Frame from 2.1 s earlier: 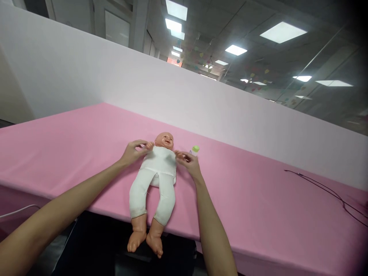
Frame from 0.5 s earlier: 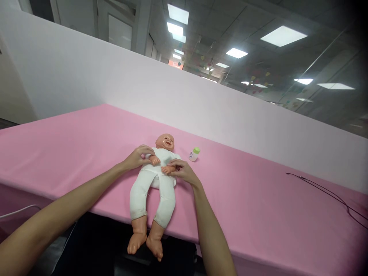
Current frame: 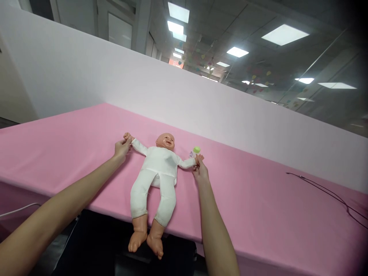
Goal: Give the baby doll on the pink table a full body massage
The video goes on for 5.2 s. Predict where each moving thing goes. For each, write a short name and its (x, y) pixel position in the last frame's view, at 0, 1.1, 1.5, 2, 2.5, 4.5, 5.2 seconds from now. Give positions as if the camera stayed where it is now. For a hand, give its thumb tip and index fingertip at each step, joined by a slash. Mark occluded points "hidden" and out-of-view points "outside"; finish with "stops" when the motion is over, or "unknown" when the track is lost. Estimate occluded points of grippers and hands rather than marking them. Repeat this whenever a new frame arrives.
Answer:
left hand: (134, 135)/(133, 141) (134, 135)/(134, 139) (154, 162)/(156, 158) (138, 137)/(135, 139) (152, 149)/(150, 146) (127, 140)/(122, 139) (186, 136)/(194, 144)
right hand: (196, 154)/(195, 157) (197, 155)/(196, 158) (168, 172)/(168, 165) (195, 154)/(194, 157) (176, 161)/(177, 153) (199, 164)/(201, 166) (201, 149)/(199, 142)

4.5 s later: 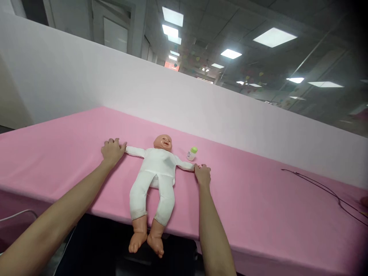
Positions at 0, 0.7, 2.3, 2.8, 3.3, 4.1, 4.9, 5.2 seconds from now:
left hand: (125, 143)/(120, 142) (184, 137)/(191, 144) unknown
right hand: (197, 164)/(198, 166) (199, 149)/(196, 142) (159, 146)/(161, 132) (167, 146)/(167, 138) (174, 158)/(172, 158) (172, 159)/(172, 156) (189, 159)/(196, 161) (181, 161)/(184, 158)

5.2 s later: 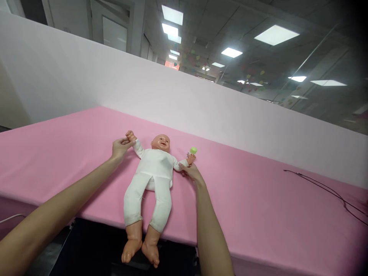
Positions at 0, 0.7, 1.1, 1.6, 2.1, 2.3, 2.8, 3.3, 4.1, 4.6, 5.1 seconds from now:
left hand: (137, 141)/(132, 141) (151, 143)/(145, 147) (139, 155)/(142, 150) (144, 146)/(144, 146) (146, 146)/(147, 146) (140, 158)/(145, 154) (144, 151)/(145, 150) (147, 142)/(146, 143) (147, 145)/(146, 150) (144, 150)/(145, 146) (144, 152)/(145, 150)
right hand: (179, 162)/(183, 159) (176, 154)/(178, 159) (181, 169)/(181, 163) (178, 159)/(179, 157) (179, 152)/(180, 155) (179, 162)/(179, 156) (177, 157)/(178, 154) (181, 151)/(181, 152) (177, 155)/(177, 157) (179, 159)/(180, 153) (178, 162)/(179, 157)

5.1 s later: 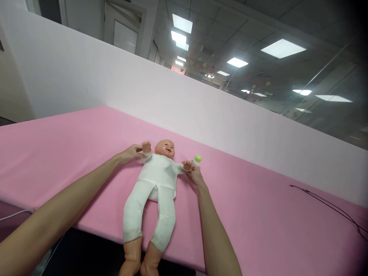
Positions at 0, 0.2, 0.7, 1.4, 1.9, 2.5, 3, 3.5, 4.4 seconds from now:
left hand: (148, 157)/(148, 155) (150, 149)/(149, 148) (146, 158)/(148, 153) (140, 141)/(137, 137) (127, 143)/(124, 151) (162, 145)/(165, 144) (189, 143)/(196, 154) (189, 132)/(201, 141) (163, 152)/(166, 152)
right hand: (182, 170)/(183, 164) (180, 163)/(181, 165) (180, 171)/(181, 165) (188, 171)/(190, 161) (201, 173)/(201, 177) (206, 162)/(209, 157) (203, 162)/(200, 154) (192, 142)/(187, 142) unknown

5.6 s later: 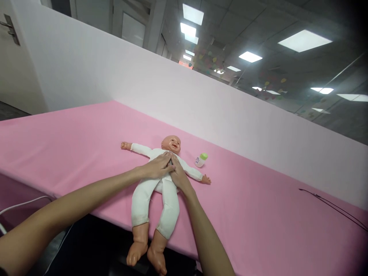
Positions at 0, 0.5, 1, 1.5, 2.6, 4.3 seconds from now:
left hand: (176, 165)/(176, 154) (164, 172)/(165, 159) (168, 161)/(163, 150) (171, 172)/(171, 157) (170, 175)/(177, 160) unknown
right hand: (167, 162)/(169, 150) (172, 169)/(171, 158) (170, 162)/(174, 154) (166, 169)/(165, 157) (168, 166)/(165, 160) (214, 163)/(211, 168)

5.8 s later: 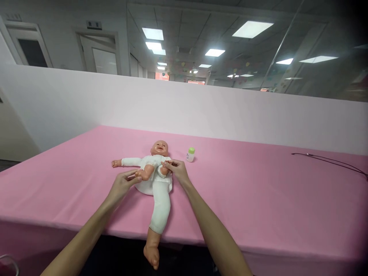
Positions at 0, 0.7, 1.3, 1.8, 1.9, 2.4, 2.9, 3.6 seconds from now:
left hand: (144, 177)/(145, 172) (111, 234)/(115, 223) (137, 183)/(140, 179) (110, 223)/(112, 212) (119, 199)/(121, 192) (124, 188)/(128, 187) (119, 203)/(123, 196) (108, 235)/(114, 222)
right hand: (164, 162)/(167, 168) (193, 154)/(194, 159) (177, 154)/(177, 158) (191, 152)/(191, 154) (182, 152)/(182, 154) (189, 153)/(191, 157) (179, 153)/(179, 155) (194, 157)/(195, 165)

